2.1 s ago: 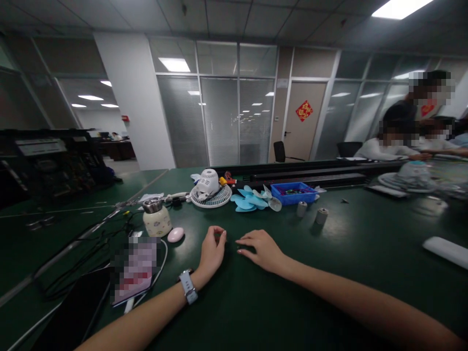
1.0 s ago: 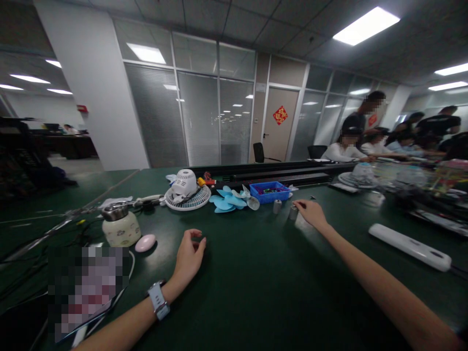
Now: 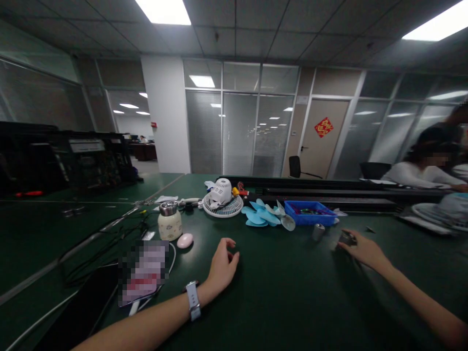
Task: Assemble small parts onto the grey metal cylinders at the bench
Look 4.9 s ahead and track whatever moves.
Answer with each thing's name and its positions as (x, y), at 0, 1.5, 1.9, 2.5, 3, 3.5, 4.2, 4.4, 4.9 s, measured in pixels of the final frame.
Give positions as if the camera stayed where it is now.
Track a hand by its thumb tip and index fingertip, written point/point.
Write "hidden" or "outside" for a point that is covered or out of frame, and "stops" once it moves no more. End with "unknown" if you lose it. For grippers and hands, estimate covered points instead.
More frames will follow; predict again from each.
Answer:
grey metal cylinder: (318, 232) (259, 264) (257, 263) (295, 239) (320, 234) stops
tiny dark metal part: hidden (258, 259) (253, 243) (248, 259) (247, 258) (243, 260) hidden hidden hidden
left hand: (237, 254)/(235, 247) (258, 259)/(264, 256) (252, 245)/(254, 242) (249, 260)/(248, 255) (233, 248)/(231, 244) (229, 248)/(225, 242) (233, 250)/(227, 244) (233, 251)/(228, 245) (232, 258)/(233, 250)
right hand: (341, 241)/(344, 231) (258, 273)/(256, 243) (257, 274)/(258, 242) (294, 241)/(291, 230) (317, 235)/(319, 223) (245, 268)/(238, 264) (323, 227)/(318, 224) (324, 228)/(318, 224) (322, 229)/(316, 228)

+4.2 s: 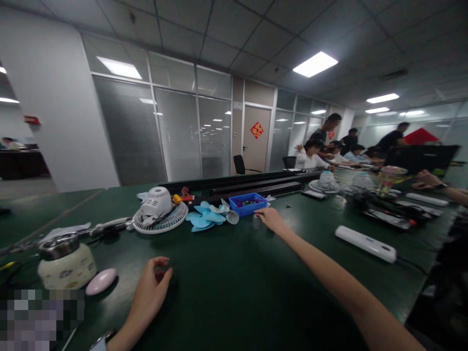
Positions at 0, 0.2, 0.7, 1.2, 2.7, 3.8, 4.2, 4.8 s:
grey metal cylinder: hidden hidden hidden (272, 221) (198, 272) (270, 226) stops
left hand: (172, 266)/(166, 261) (171, 267)/(166, 262) (171, 275)/(174, 265) (174, 278)/(177, 267) (201, 261)/(203, 266) (190, 273)/(192, 267) (177, 261)/(180, 254) (172, 260)/(168, 257)
right hand: (256, 214)/(253, 212) (257, 215)/(253, 213) (257, 216)/(253, 217) (268, 221)/(271, 211) (203, 281)/(195, 253) (267, 226)/(270, 211) (261, 227)/(266, 208) (191, 275)/(184, 276)

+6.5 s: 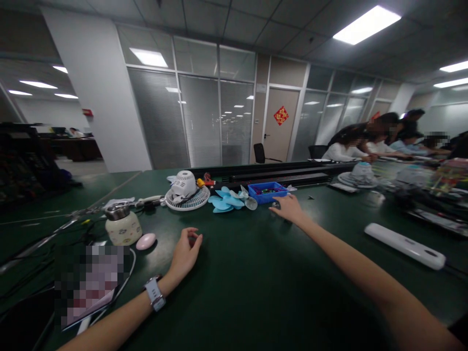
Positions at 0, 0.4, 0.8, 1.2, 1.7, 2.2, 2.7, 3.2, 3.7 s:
grey metal cylinder: (276, 208) (262, 211) (223, 238) (224, 237) (253, 207) (278, 207) stops
tiny dark metal part: (266, 216) (249, 223) (223, 234) (224, 228) (209, 245) (207, 245) (205, 245) (260, 199) (282, 198)
left hand: (202, 235)/(197, 230) (205, 242)/(208, 231) (219, 238)/(222, 231) (222, 226)/(218, 222) (209, 246)/(210, 235) (207, 247)/(209, 234) (195, 234)/(195, 231) (199, 235)/(196, 231) (199, 236)/(196, 231)
right hand: (272, 208)/(275, 199) (258, 217)/(255, 205) (222, 246)/(220, 221) (220, 248)/(220, 222) (252, 212)/(250, 200) (280, 206)/(278, 198) (210, 249)/(200, 248) (262, 204)/(257, 199) (284, 200)/(280, 196)

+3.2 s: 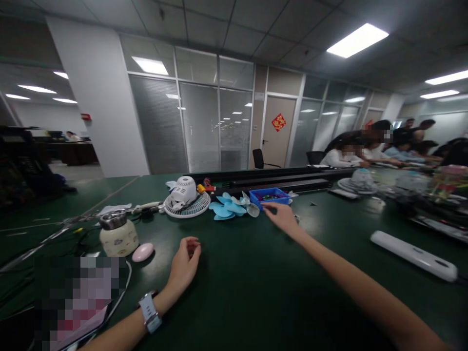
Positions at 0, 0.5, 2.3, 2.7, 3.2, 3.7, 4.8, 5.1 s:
grey metal cylinder: (295, 219) (295, 219) hidden (236, 245) (226, 256) (226, 256) (298, 223) (296, 224)
tiny dark metal part: (263, 206) (285, 205) hidden hidden (228, 250) (219, 242) (213, 255) (213, 255)
left hand: (200, 244)/(196, 240) (200, 245)/(197, 241) (200, 251)/(199, 243) (212, 252)/(214, 242) (227, 253)/(230, 246) (218, 242)/(220, 243) (205, 241)/(203, 236) (197, 239)/(190, 236)
right hand: (265, 211)/(260, 206) (286, 207)/(282, 202) unknown

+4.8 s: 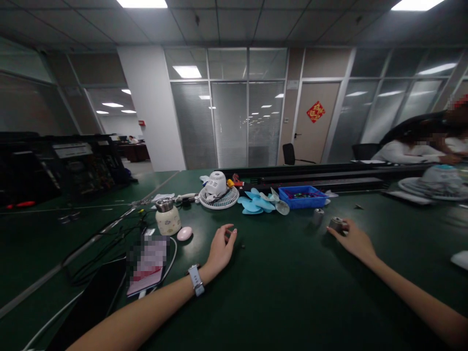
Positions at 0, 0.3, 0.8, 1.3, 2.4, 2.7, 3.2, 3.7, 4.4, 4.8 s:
grey metal cylinder: (317, 216) (317, 216) (317, 216) (317, 216) (321, 214) (283, 231) (258, 243) (256, 246) (312, 206) (315, 212)
tiny dark metal part: (242, 245) (242, 245) (256, 237) (334, 215) (296, 223) (284, 225) (260, 237) (251, 228) (245, 242) (255, 233)
left hand: (236, 231)/(233, 227) (228, 229)/(221, 225) (229, 229)/(221, 226) (231, 230)/(222, 226) (233, 232)/(224, 227) (240, 236)/(236, 231) (260, 240)/(257, 221) (251, 230)/(243, 216) (244, 244)/(240, 228) (244, 245)/(239, 228)
right hand: (329, 226)/(341, 220) (286, 233)/(284, 220) (262, 235)/(260, 233) (335, 214)/(335, 216) (314, 213)/(316, 209) (281, 232)/(275, 220) (258, 251)/(256, 225) (257, 254)/(257, 227) (308, 209)/(311, 202) (312, 215)/(316, 208)

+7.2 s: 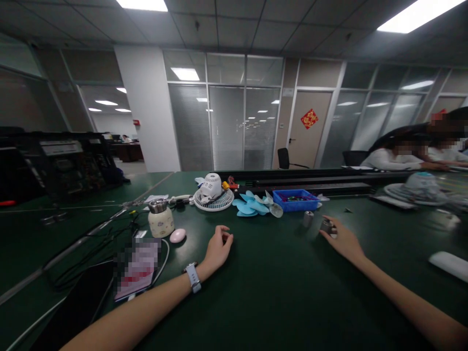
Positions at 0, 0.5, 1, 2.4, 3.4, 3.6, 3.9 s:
grey metal cylinder: (327, 227) (252, 243) (249, 245) (326, 229) stops
tiny dark metal part: hidden (252, 237) (249, 239) (240, 244) (328, 213) (331, 219) (328, 219)
left hand: (232, 235)/(229, 230) (244, 243)/(244, 234) (247, 239)/(241, 225) (228, 231)/(226, 228) stops
right hand: (322, 230)/(325, 218) (253, 253)/(248, 230) (246, 256)/(244, 227) (317, 226)/(327, 209) (330, 213)/(328, 212) (331, 220)/(330, 219) (330, 220)/(332, 221)

